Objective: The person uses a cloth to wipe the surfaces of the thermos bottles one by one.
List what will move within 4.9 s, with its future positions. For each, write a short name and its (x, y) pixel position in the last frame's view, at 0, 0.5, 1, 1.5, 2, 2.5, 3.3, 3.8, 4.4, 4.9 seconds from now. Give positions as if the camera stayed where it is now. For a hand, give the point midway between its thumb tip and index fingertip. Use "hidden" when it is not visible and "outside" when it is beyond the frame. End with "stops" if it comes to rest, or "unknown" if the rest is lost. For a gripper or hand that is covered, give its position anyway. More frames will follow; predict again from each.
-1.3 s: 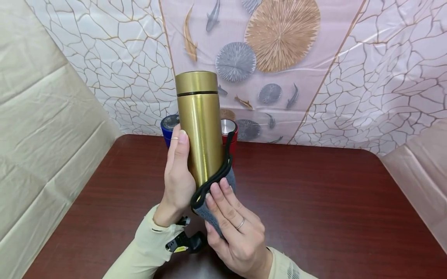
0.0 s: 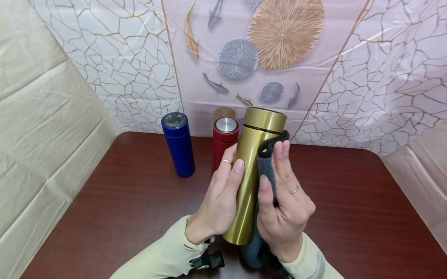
gold thermos bottle: (251, 176) (216, 148) (181, 131) (172, 127) (183, 130) (184, 132) (264, 185) (201, 138) (239, 164) (262, 185)
gray cloth with black trim: (260, 203) (230, 207) (215, 212) (218, 216) (229, 218) (216, 216) (276, 200) (218, 208) (245, 214) (272, 202)
left hand: (250, 151) (210, 130) (173, 120) (166, 121) (175, 120) (181, 123) (263, 165) (196, 125) (236, 144) (261, 165)
right hand: (269, 166) (233, 193) (216, 210) (222, 202) (236, 198) (218, 210) (298, 153) (221, 202) (253, 173) (290, 150)

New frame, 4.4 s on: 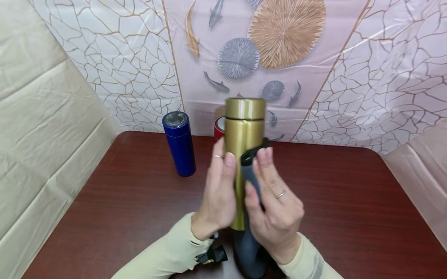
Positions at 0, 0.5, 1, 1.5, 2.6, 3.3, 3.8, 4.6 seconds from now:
gold thermos bottle: (241, 163) (264, 184) (206, 135) (213, 141) (206, 138) (220, 142) (246, 167) (254, 177)
gray cloth with black trim: (247, 213) (275, 201) (215, 205) (225, 206) (220, 199) (261, 204) (282, 189) (289, 202)
left hand: (238, 143) (263, 163) (200, 123) (207, 125) (201, 125) (227, 136) (258, 165) (265, 174)
right hand: (255, 172) (292, 149) (218, 202) (226, 190) (222, 192) (284, 162) (301, 169) (291, 163)

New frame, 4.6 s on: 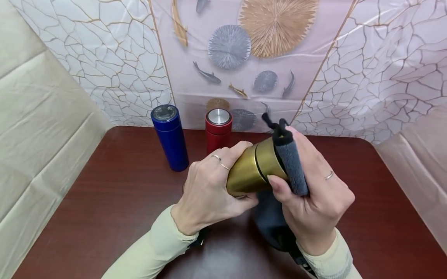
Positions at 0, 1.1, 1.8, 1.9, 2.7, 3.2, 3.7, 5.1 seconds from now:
gold thermos bottle: (246, 172) (245, 171) (242, 170) (242, 168) (239, 171) (238, 165) (240, 166) (208, 139)
left hand: (257, 168) (258, 166) (255, 166) (253, 164) (256, 166) (252, 160) (252, 162) (236, 143)
right hand: (283, 157) (288, 164) (274, 156) (275, 154) (272, 166) (278, 159) (273, 165) (310, 153)

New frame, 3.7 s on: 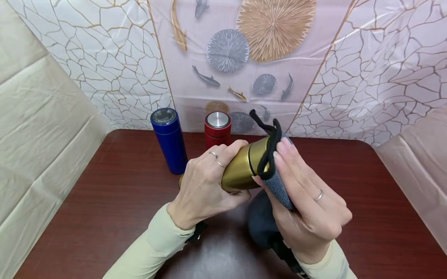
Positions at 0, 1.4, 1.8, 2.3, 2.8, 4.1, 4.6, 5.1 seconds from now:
gold thermos bottle: (238, 169) (206, 142) (187, 138) (200, 154) (194, 153) (188, 150) (189, 148) (183, 149)
gray cloth with black trim: (271, 195) (273, 196) (266, 188) (259, 190) hidden (247, 212) (257, 194) (251, 202)
left hand: (251, 165) (234, 146) (203, 132) (211, 137) (207, 142) (202, 145) stops
right hand: (271, 167) (307, 155) (297, 170) (251, 187) unknown

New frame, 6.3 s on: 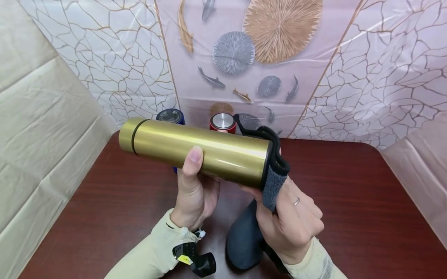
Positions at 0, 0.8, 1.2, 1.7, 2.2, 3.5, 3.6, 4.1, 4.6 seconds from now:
gold thermos bottle: (197, 150) (194, 149) (191, 151) (187, 148) (206, 134) (267, 143) stops
gray cloth with black trim: (262, 200) (263, 190) (256, 209) (262, 206) (299, 187) (315, 188) (314, 188) (315, 194) (295, 201)
left hand: (207, 146) (206, 145) (208, 147) (209, 139) (239, 139) (269, 148) (269, 148) (267, 152) (263, 174)
right hand: (259, 178) (260, 170) (260, 179) (261, 176) (308, 145) (326, 146) (323, 147) (321, 157) (328, 164)

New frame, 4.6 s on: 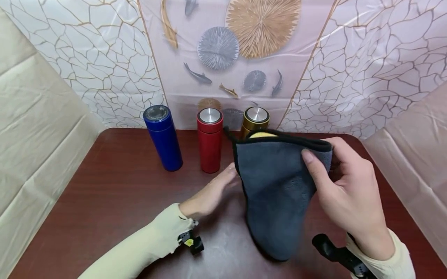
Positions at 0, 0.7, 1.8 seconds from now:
gray cloth with black trim: (277, 190) (252, 194) (224, 207)
left hand: (250, 167) (215, 187) (211, 209)
right hand: (307, 154) (321, 168) (272, 214)

